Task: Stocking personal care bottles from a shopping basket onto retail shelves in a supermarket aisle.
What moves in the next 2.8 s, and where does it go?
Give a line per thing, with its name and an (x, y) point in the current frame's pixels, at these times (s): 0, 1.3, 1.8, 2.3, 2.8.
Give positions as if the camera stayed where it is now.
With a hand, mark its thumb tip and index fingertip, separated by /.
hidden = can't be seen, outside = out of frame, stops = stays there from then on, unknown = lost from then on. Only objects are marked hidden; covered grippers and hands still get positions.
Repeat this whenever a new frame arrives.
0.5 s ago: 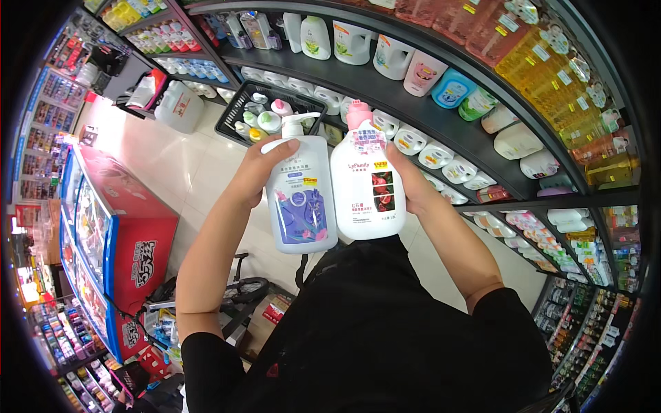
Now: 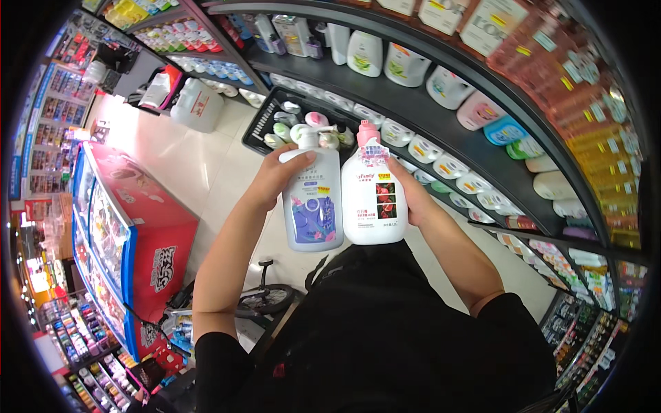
pale blue pump bottle with lavender label: (312, 196) (269, 121) (265, 124) (267, 128) (273, 137)
white bottle with pink pump: (373, 191) (311, 150) (316, 140) (321, 156) (322, 173)
left hand: (312, 154)/(310, 152) (293, 86)/(300, 98) (281, 84)/(284, 93) (286, 91)/(290, 97) (285, 108)/(288, 110)
right hand: (389, 156)/(364, 166) (338, 135)/(327, 131) (340, 118)/(325, 122) (342, 141)/(331, 144) (347, 164)/(334, 161)

